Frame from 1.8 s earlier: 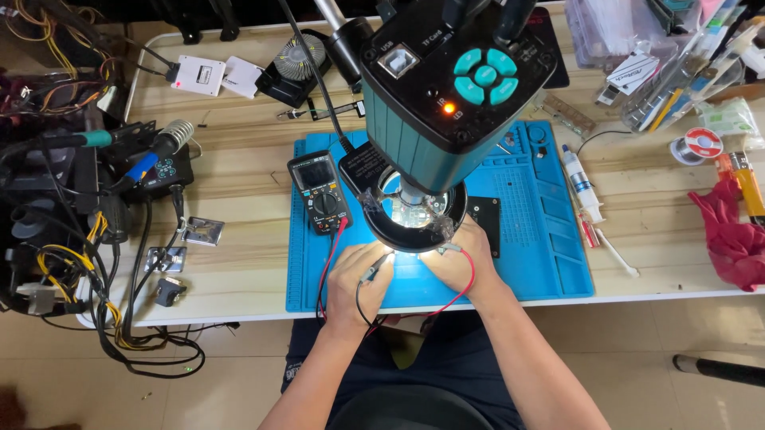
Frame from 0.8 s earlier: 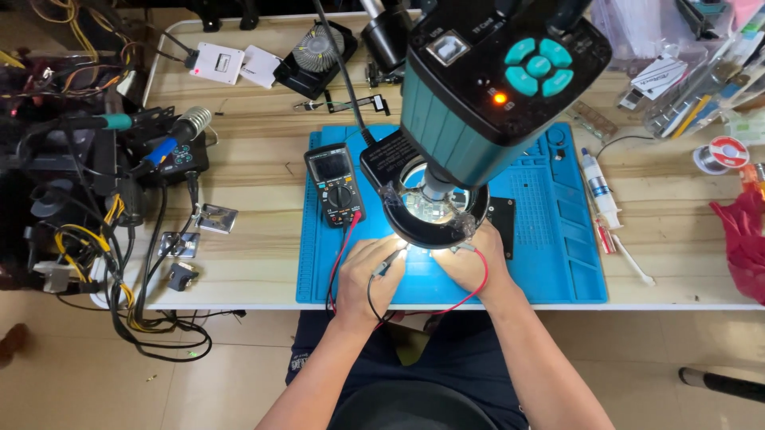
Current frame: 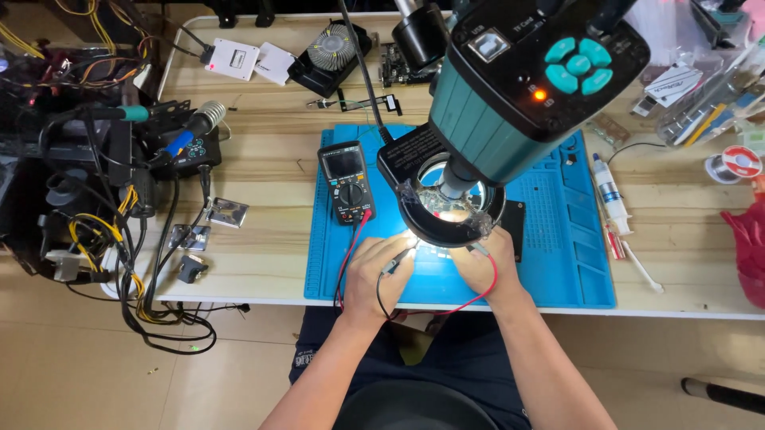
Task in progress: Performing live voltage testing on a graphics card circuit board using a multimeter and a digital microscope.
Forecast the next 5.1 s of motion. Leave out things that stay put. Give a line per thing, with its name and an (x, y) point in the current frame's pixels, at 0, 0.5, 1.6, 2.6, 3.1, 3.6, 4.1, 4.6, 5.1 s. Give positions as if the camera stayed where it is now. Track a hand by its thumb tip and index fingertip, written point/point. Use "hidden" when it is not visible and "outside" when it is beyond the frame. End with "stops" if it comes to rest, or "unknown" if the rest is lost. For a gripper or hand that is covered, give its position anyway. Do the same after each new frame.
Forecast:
graphics card circuit board: (461, 220) (461, 220) (466, 223) (462, 220) (451, 232) (459, 224) (459, 223) (466, 221) (471, 220)
red multimeter probe: (477, 247) (477, 246) (491, 232) (493, 232) (491, 235) (491, 233) (494, 235) (495, 241) (486, 227)
left hand: (406, 251)/(413, 242) (403, 251)/(412, 242) (405, 251)/(412, 243) (406, 250)/(412, 243) (396, 253)/(395, 264) (405, 248)/(411, 246) (404, 249)/(412, 240) stops
right hand: (442, 231)/(449, 234) (446, 233)/(453, 240) (486, 225)/(484, 201) (486, 224)/(482, 206) (492, 226)/(484, 213) (480, 224)/(477, 221) (482, 225)/(479, 216) (479, 226)/(484, 211) (473, 223)/(486, 207)

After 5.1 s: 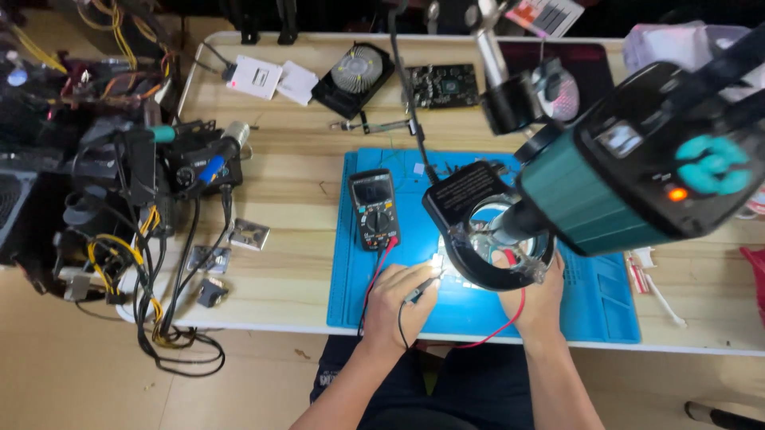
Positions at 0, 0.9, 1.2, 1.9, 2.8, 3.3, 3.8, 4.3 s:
red multimeter probe: (510, 258) (523, 274) stops
right hand: (498, 253)/(510, 237) (498, 250)/(504, 239) (503, 251)/(500, 237) (504, 258)/(501, 244) (497, 257)/(498, 248) stops

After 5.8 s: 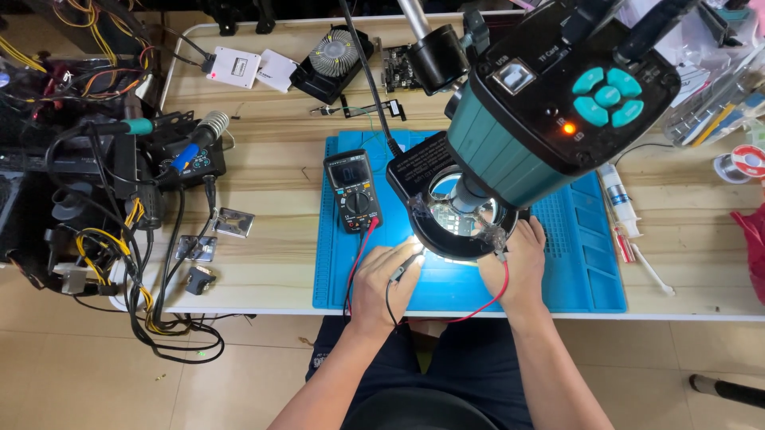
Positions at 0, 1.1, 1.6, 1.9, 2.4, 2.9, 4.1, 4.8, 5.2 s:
red multimeter probe: (501, 253) (500, 254) (501, 254) (503, 252) (504, 249) (502, 253) (491, 259) stops
right hand: (483, 237)/(481, 231) (482, 240)/(480, 233) (481, 239)/(479, 227) (478, 234)/(479, 220) (480, 233)/(483, 217) (475, 227)/(474, 223) (463, 243)/(467, 242) (465, 248)/(468, 247) (459, 251)/(459, 242)

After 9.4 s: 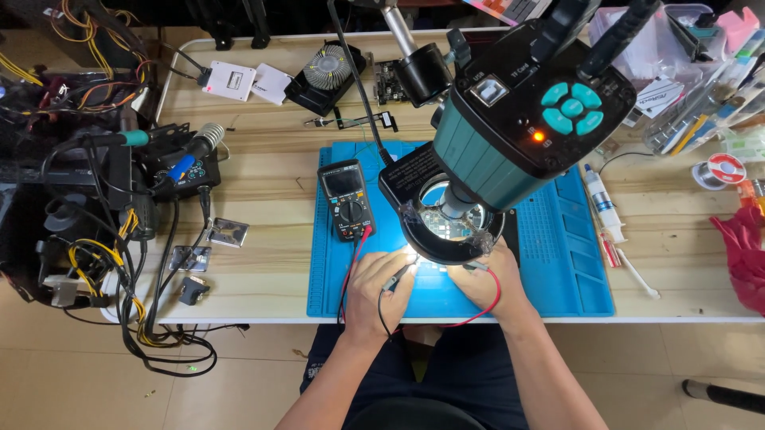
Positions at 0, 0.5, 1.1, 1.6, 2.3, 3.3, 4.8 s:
graphics card circuit board: (457, 234) (457, 234) (457, 234) (457, 234) (464, 234) (455, 266) (436, 300)
red multimeter probe: (475, 265) (475, 264) (475, 265) (476, 265) (502, 243) (507, 255) (475, 325)
left hand: (412, 266)/(414, 258) (412, 266)/(414, 259) (415, 267)/(415, 260) (413, 266)/(414, 259) (413, 263)/(413, 256) (405, 261)/(403, 247) (410, 265)/(407, 242)
right hand: (443, 255)/(448, 251) (444, 254)/(449, 248) (442, 256)/(448, 252) (444, 255)/(450, 255) (496, 237)/(495, 203) (482, 262)/(498, 243) (444, 349)/(465, 317)

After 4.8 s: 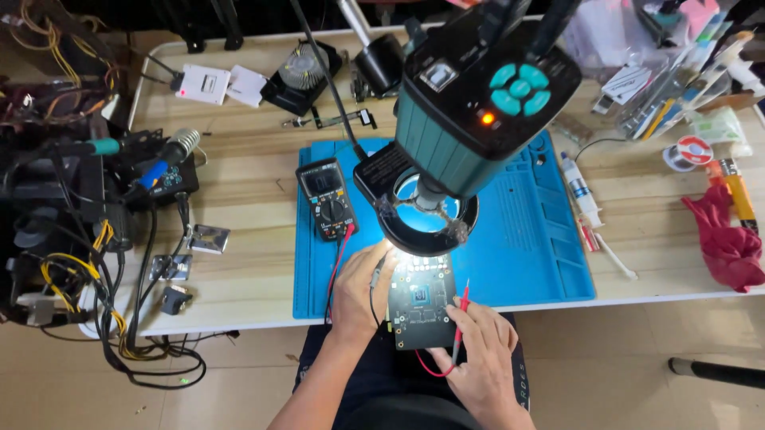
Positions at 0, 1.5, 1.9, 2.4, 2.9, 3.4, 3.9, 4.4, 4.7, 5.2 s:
red multimeter probe: (461, 317) (452, 327) (450, 326) (450, 327) (456, 323) (459, 261) (448, 259) stops
left hand: (393, 261)/(389, 238) (397, 265)/(396, 248) stops
right hand: (432, 343)/(451, 309) (424, 345)/(440, 321) (421, 347)/(437, 322) (420, 347)/(437, 323) (439, 346)/(442, 316) (437, 262)/(439, 255) (425, 248)/(429, 250) stops

